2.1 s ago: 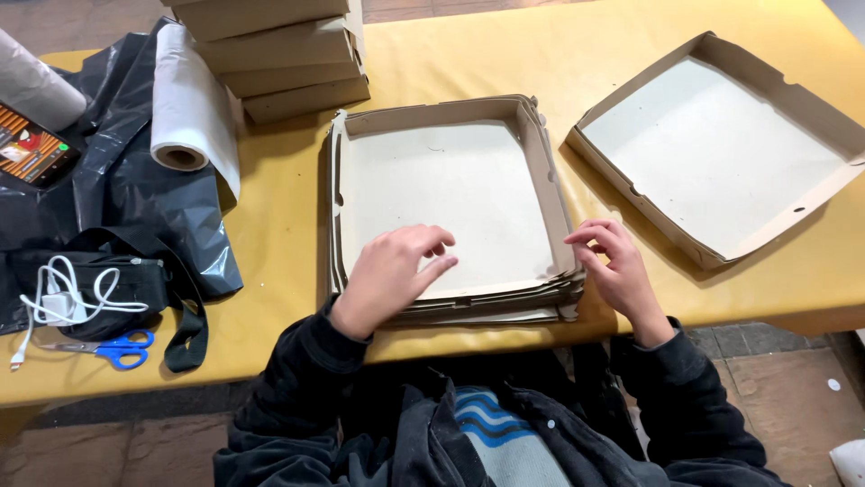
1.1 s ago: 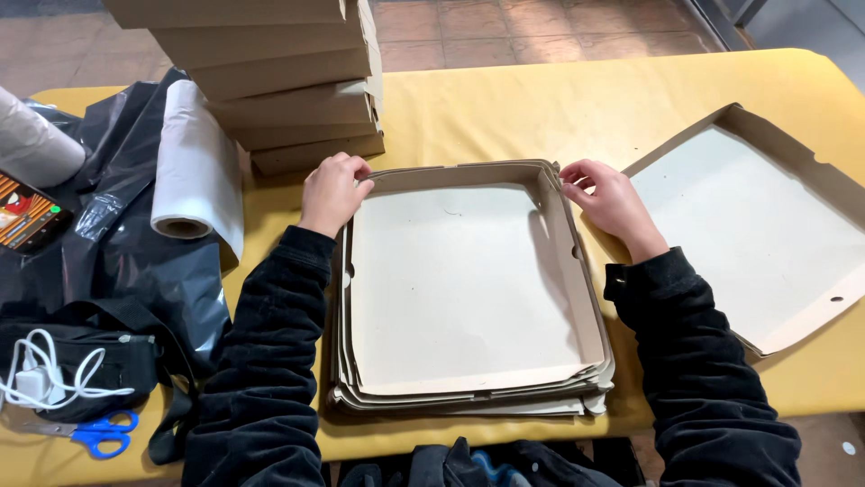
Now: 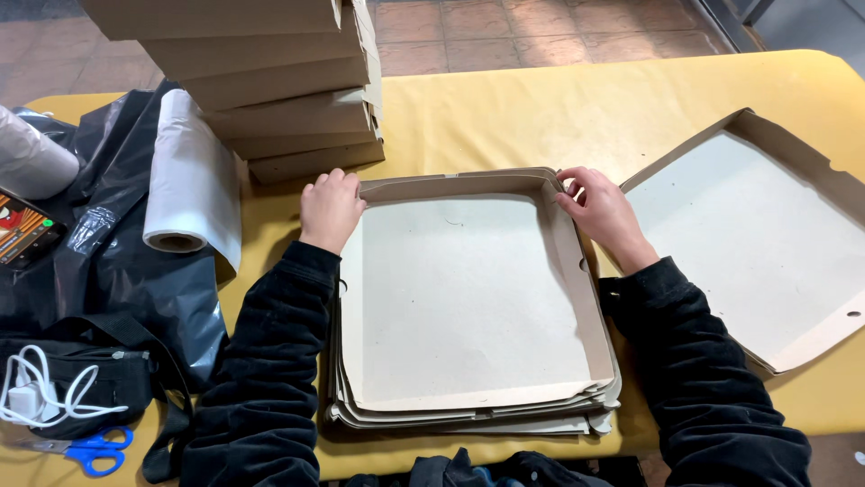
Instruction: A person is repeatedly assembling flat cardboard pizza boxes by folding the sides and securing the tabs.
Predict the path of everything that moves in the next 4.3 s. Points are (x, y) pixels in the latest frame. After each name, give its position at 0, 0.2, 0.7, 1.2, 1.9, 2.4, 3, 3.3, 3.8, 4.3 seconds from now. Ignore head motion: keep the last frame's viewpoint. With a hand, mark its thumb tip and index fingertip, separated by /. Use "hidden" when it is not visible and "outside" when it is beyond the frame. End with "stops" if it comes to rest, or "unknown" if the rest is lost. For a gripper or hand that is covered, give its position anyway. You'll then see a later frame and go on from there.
open cardboard pizza box tray: (465, 294) (463, 294) (466, 295) (475, 311) (477, 311) (469, 303) stops
left hand: (359, 203)/(351, 190) (360, 206)/(351, 203) (468, 216)/(473, 202) (542, 205)/(554, 189) (539, 200)/(542, 183) (525, 220)/(542, 179) (476, 358)/(481, 332) (443, 393)/(452, 370) (435, 377)/(444, 361) (432, 380)/(441, 362)
right hand: (559, 199)/(560, 180) (560, 202)/(562, 181) (568, 203)/(563, 182) (563, 204)/(565, 200) (561, 209)/(564, 206) (605, 238)/(610, 212) (700, 318)/(697, 294) (706, 321)/(702, 307) (705, 315)/(699, 298) (702, 307)/(692, 280)

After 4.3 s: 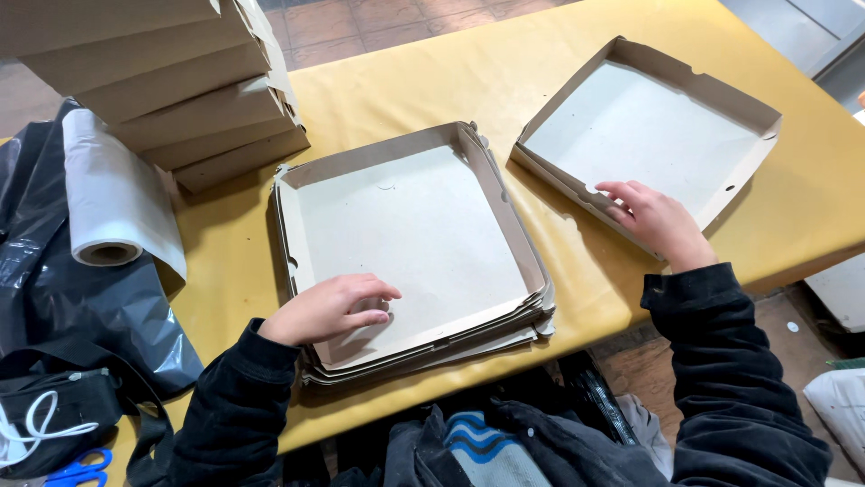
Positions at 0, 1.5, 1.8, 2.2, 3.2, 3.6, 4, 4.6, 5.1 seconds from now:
open cardboard pizza box tray: (649, 142) (439, 189) (409, 231) (404, 243) (395, 245) stops
left hand: (389, 316)/(395, 302) (332, 345)/(328, 317) (329, 356)/(317, 315) (334, 358)/(334, 354) (320, 371)/(319, 369) (321, 360)/(325, 350) (317, 361)/(327, 357) (326, 333)/(333, 330) (326, 340)/(325, 340)
right hand: (612, 205)/(599, 185) (510, 276)/(497, 273) (477, 313)/(461, 310) (475, 329)/(475, 319) (533, 294)/(529, 291) (536, 287)/(531, 283) (536, 288)/(528, 287) (525, 282)/(517, 271) (517, 293)/(523, 288)

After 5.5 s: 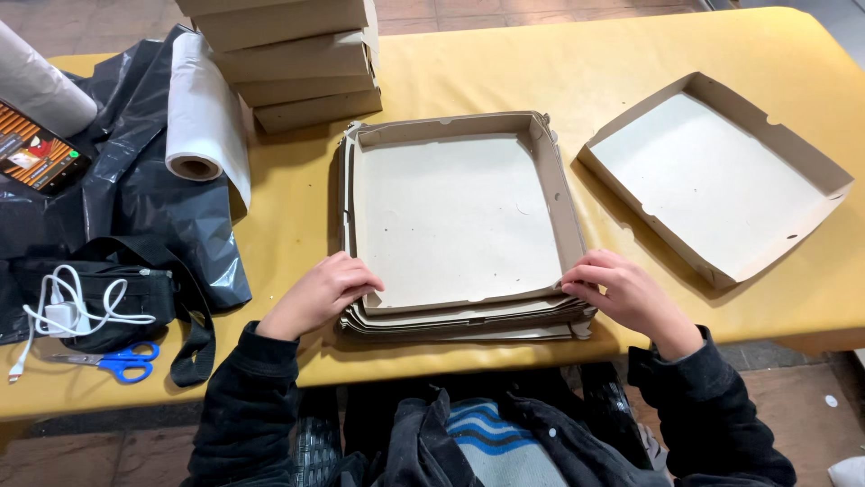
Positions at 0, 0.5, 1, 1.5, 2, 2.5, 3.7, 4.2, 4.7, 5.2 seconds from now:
left hand: (375, 288)/(376, 290) (375, 291)/(377, 290) (377, 292)/(379, 290) (377, 292)/(378, 290) (376, 291)/(379, 289) (376, 294)/(379, 288) (359, 320)/(371, 284) (382, 196)/(383, 191) (376, 132)/(372, 132) (372, 136)/(366, 131)
right hand: (565, 284)/(567, 283) (565, 285)/(562, 277) (559, 292)/(568, 293) (557, 295)/(562, 294) (558, 287)/(559, 290) (561, 291)/(561, 294) (581, 289)/(567, 280) (554, 207)/(546, 202) (486, 201)/(468, 191) (485, 211)/(467, 200)

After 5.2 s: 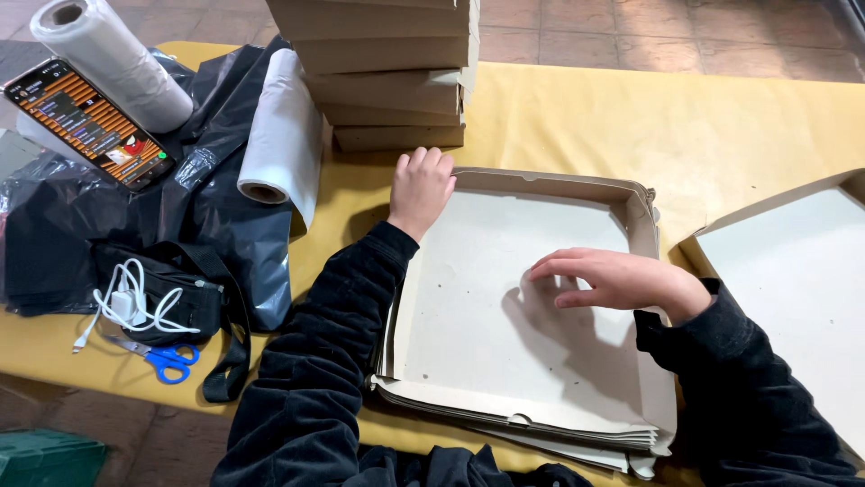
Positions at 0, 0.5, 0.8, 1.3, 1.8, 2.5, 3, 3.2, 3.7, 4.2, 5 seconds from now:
open cardboard pizza box tray: (520, 295) (520, 296) (521, 296) (524, 296) (526, 295) (525, 294) (524, 293) (526, 293) (532, 302) (538, 305) (546, 318)
left hand: (447, 179)/(443, 176) (449, 177)/(447, 172) (453, 184)/(451, 174) (449, 183)/(451, 176) (443, 176)/(447, 182) (433, 169)/(439, 170) (417, 175)/(425, 181) (423, 184)/(427, 181) (512, 233)/(513, 225) (628, 231)/(633, 211) (636, 215)/(633, 207)
right hand: (556, 305)/(537, 284) (554, 306)/(534, 284) (554, 305)/(536, 284) (554, 303)/(539, 285) (556, 301)/(540, 285) (553, 303)/(541, 284) (572, 307)/(555, 287) (584, 310)/(568, 290) (666, 253)/(663, 239) (647, 226)/(652, 217) (651, 231)/(655, 220)

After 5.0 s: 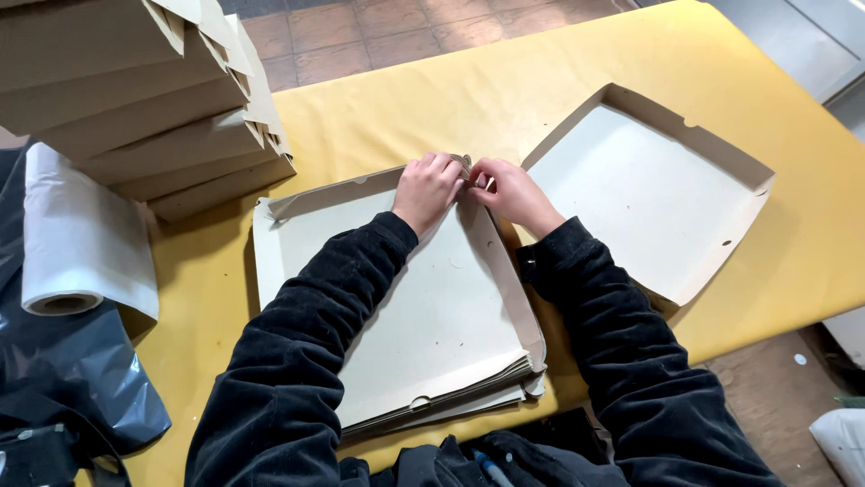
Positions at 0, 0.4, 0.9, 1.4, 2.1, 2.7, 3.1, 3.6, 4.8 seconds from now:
open cardboard pizza box tray: (412, 300) (408, 304) (418, 304) (385, 267) (385, 267) (385, 267) (385, 267) hidden hidden
open cardboard pizza box tray: (643, 193) (643, 193) (643, 193) (647, 204) (687, 190) (482, 209) (371, 294) (373, 330) (378, 313)
left hand: (461, 181)/(455, 175) (466, 196)/(452, 168) (472, 209)/(452, 185) (538, 245)/(534, 226) (522, 220)/(535, 190) (336, 298)/(347, 297) (266, 404)/(274, 415) (283, 421)/(300, 424) (454, 420)/(446, 397)
right hand: (473, 190)/(472, 179) (493, 224)/(490, 201) (626, 282)/(627, 267) (652, 314)/(669, 296) (694, 322)/(708, 324) (587, 311)/(598, 307) (518, 344)/(521, 340) (516, 374)/(514, 367) (526, 359)/(523, 352)

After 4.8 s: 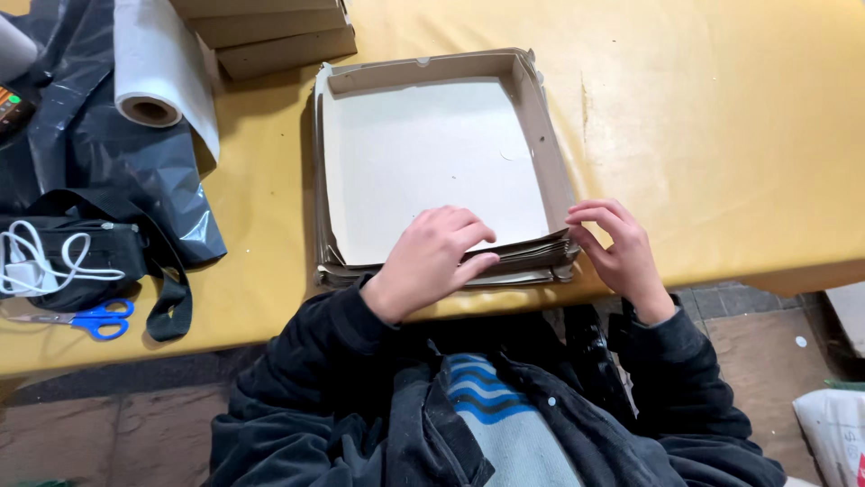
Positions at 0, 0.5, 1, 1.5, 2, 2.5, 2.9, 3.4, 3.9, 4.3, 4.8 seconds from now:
open cardboard pizza box tray: (432, 165) (433, 163) (440, 162) (444, 166) (442, 167) (434, 171) (434, 165) (443, 168) (443, 168) (450, 181) (449, 183)
left hand: (495, 260)/(490, 242) (555, 233)/(553, 226) (552, 231)/(552, 226) (513, 277)/(517, 248) (407, 249)/(388, 223) (394, 266)/(368, 223) (388, 262)/(366, 218) (380, 261)/(370, 225) (446, 153)/(442, 149) (489, 95)/(484, 86) (513, 67)/(514, 52)
right hand: (568, 228)/(566, 220) (571, 221)/(579, 203) (573, 220)/(573, 203) (587, 227)/(577, 224) (523, 222)/(527, 225) (517, 250)/(513, 215) (516, 246)/(512, 208) (548, 232)/(540, 202) (586, 112)/(582, 103) (549, 76)/(551, 66) (530, 67)/(531, 64)

